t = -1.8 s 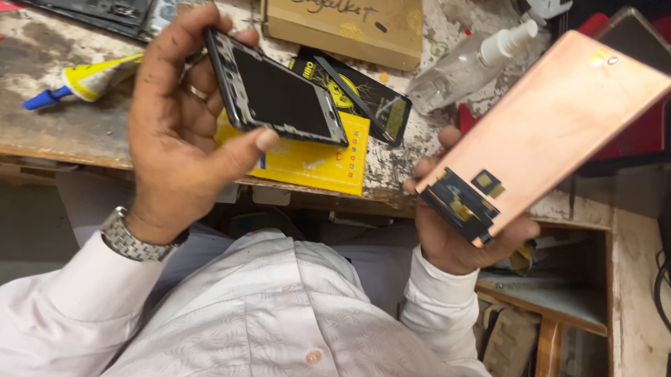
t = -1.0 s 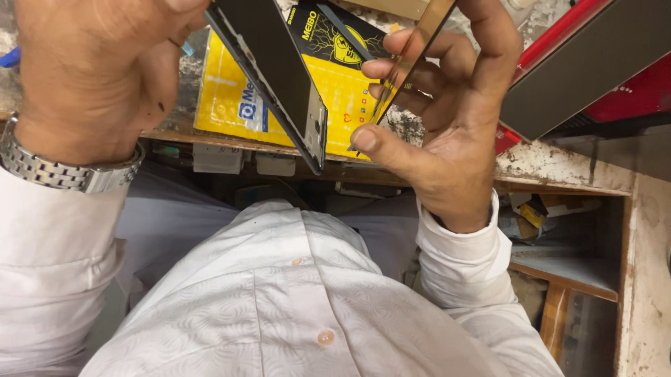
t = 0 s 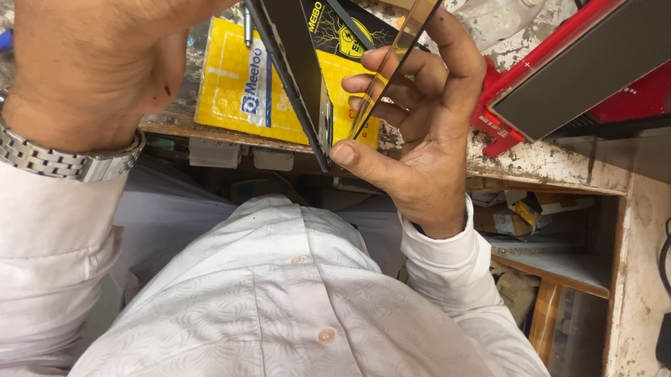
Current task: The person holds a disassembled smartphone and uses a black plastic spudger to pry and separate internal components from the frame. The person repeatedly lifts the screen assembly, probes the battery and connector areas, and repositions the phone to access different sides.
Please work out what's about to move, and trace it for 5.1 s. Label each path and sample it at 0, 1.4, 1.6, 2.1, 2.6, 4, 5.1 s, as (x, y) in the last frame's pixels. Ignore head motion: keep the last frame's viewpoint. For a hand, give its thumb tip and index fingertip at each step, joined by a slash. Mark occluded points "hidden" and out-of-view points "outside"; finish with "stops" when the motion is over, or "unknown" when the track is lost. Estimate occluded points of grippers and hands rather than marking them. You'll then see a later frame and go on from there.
open-backed smartphone body: (294, 71) (306, 73) (310, 70) (288, 44) (266, 52) (280, 36) (248, 24)
copper-backed phone display panel: (388, 68) (379, 66) (369, 64) (320, 56) (284, 62) (285, 37) (248, 27)
left hand: (212, 3)/(211, 0) (207, 17)/outside (218, 15)/outside (278, 39)/outside (257, 73)/outside (282, 58)/outside outside
right hand: (334, 147)/(443, 32) (325, 152)/(424, 29) (322, 159)/(411, 29) (304, 181)/(341, 63) (285, 182)/(311, 62) (287, 153)/(321, 42) (361, 130)/(404, 53)

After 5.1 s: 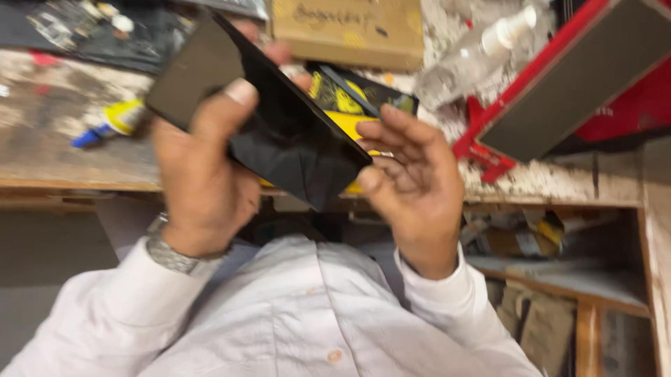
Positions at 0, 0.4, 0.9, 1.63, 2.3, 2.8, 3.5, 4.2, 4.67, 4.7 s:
open-backed smartphone body: (257, 113) (258, 105) (259, 108) (256, 109) (260, 119) (258, 111) (286, 94) (268, 97) (276, 97) (277, 95)
copper-backed phone display panel: (257, 115) (257, 107) (259, 110) (255, 111) (260, 122) (258, 114) (286, 94) (268, 97) (276, 97) (277, 95)
left hand: (244, 94)/(246, 41) (243, 92)/(238, 37) (240, 97)/(238, 44) (239, 90)/(239, 46) (227, 103)/(232, 67) (217, 96)/(215, 57) (263, 86)/(294, 5) (231, 58)/(239, 14) (238, 54)/(243, 27) (238, 55)/(242, 26)
right hand: (356, 177)/(385, 110) (367, 172)/(380, 133) (373, 169)/(384, 135) (364, 157)/(386, 126) (351, 163)/(399, 134) (336, 167)/(374, 124) (367, 135)/(364, 95) (304, 158)/(309, 159) (310, 153)/(314, 156) (311, 152)/(315, 156)

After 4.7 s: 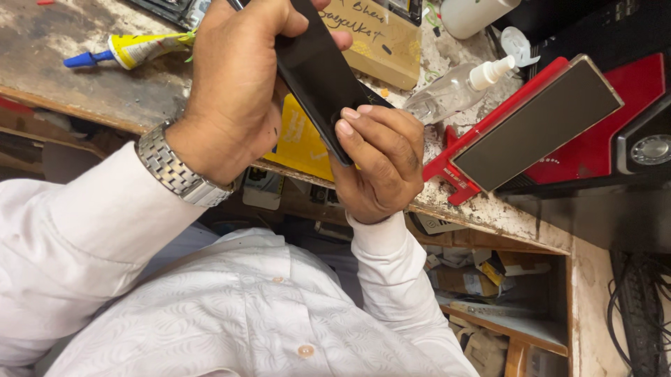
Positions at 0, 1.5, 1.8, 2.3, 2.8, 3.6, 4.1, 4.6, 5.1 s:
open-backed smartphone body: (317, 68) (352, 97) (341, 102) (333, 99) (323, 90) (314, 90) (316, 117) (331, 128) (333, 129)
left hand: (292, 22)/outside (320, 74)/(324, 50) (315, 78)/(314, 64) (309, 71)/(306, 51) (318, 111)/(315, 87) (322, 121)/(321, 95) (322, 139)/(324, 115) (329, 152)/(338, 129) (328, 152)/(334, 129)
right hand: (329, 132)/(341, 130) (405, 145)/(426, 129) (389, 137)/(405, 123) (381, 136)/(395, 123) (374, 140)/(385, 122) (348, 143)/(352, 133) (364, 127)/(365, 108) (362, 123)/(363, 115) (367, 125)/(365, 116)

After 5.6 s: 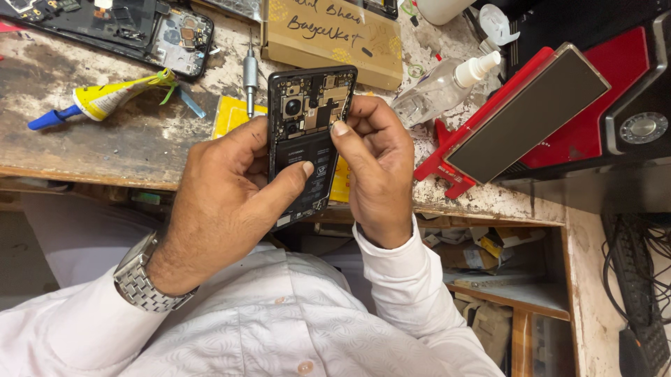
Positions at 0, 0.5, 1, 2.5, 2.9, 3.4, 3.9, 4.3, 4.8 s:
open-backed smartphone body: (307, 141) (307, 144) (308, 151) (308, 148) (311, 148) (305, 150) (206, 122) (214, 132) (221, 138)
yellow Meetoo packet: (262, 149) (262, 149) (262, 149) (262, 149) (262, 149) (262, 149) (262, 149) (311, 138) (317, 170)
left hand: (302, 169)/(310, 142) (303, 169)/(308, 143) (302, 171)/(306, 146) (301, 171)/(304, 142) (302, 171)/(303, 144) (300, 170)/(306, 141) (221, 152)/(210, 125) (219, 159)/(209, 123) (228, 167)/(217, 131)
right hand: (339, 126)/(336, 109) (339, 125)/(336, 106) (336, 127)/(337, 97) (340, 133)/(340, 96) (337, 129)/(337, 99) (330, 133)/(341, 87) (368, 175)/(380, 137) (315, 198)/(332, 145) (658, 177)/outside

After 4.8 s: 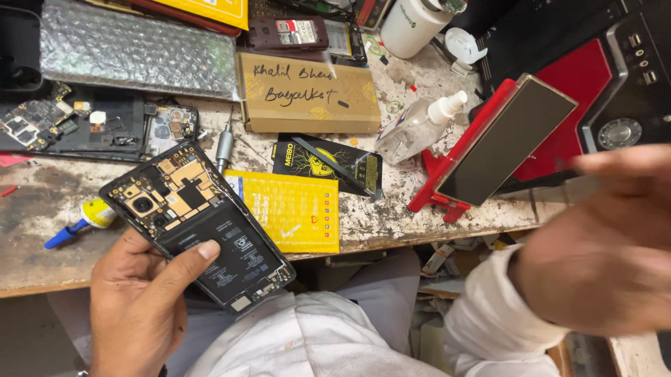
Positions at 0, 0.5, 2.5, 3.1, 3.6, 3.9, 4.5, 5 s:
open-backed smartphone body: (197, 225) (211, 214) (260, 192) (223, 211) (227, 201) (227, 201) (196, 203) (194, 207)
cardboard box with handwritten lid: (309, 92) (296, 96) (316, 119) (314, 132) stops
left hand: (208, 251)/(192, 219) (219, 236)/(209, 205) (258, 206)/(268, 178) (213, 206)/(208, 181) (224, 204)/(220, 174) (221, 206)/(216, 176) (196, 204)/(167, 165) (202, 210)/(132, 161)
right hand: (588, 231)/(629, 160) (327, 140)/(312, 85) (344, 78)/(350, 71) (317, 122)/(332, 101) (324, 114)/(329, 106) (325, 117)/(325, 106) (307, 225)/(301, 208) (286, 231)/(280, 216)

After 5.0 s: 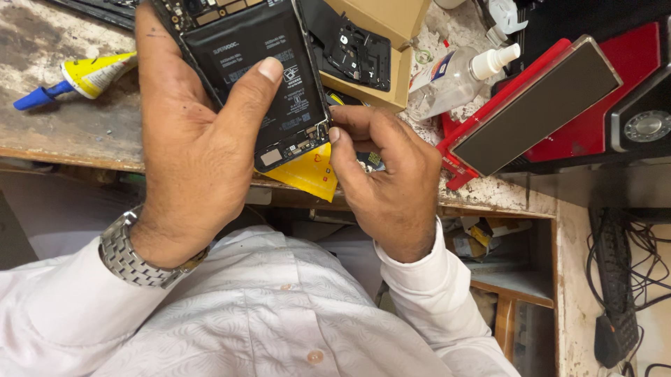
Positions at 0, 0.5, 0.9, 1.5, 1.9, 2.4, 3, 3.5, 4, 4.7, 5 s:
open-backed smartphone body: (257, 68) (254, 69) (255, 66) (258, 66) (263, 70) (259, 65) (204, 79) (131, 61) (186, 53) stops
black tweezers: (333, 99) (333, 99) (333, 99) (333, 99) (333, 99) (333, 99) (333, 99) (371, 107) (442, 130) (425, 171) (418, 173)
left hand: (272, 68)/outside (264, 65)/outside (267, 62)/outside (271, 65)/outside (277, 67)/outside (271, 61)/outside (198, 86)/(175, 75) (152, 61)/(72, 2) (216, 71)/(138, 11) (220, 76)/(139, 8) (221, 75)/(133, 4)
right hand: (339, 131)/(338, 112) (336, 127)/(334, 104) (334, 123)/(338, 95) (333, 124)/(337, 100) (336, 122)/(346, 100) (348, 127)/(363, 104) (426, 126)/(437, 114) (401, 136)/(405, 123) (405, 146)/(443, 138) (358, 148)/(406, 150) (353, 151)/(400, 150)

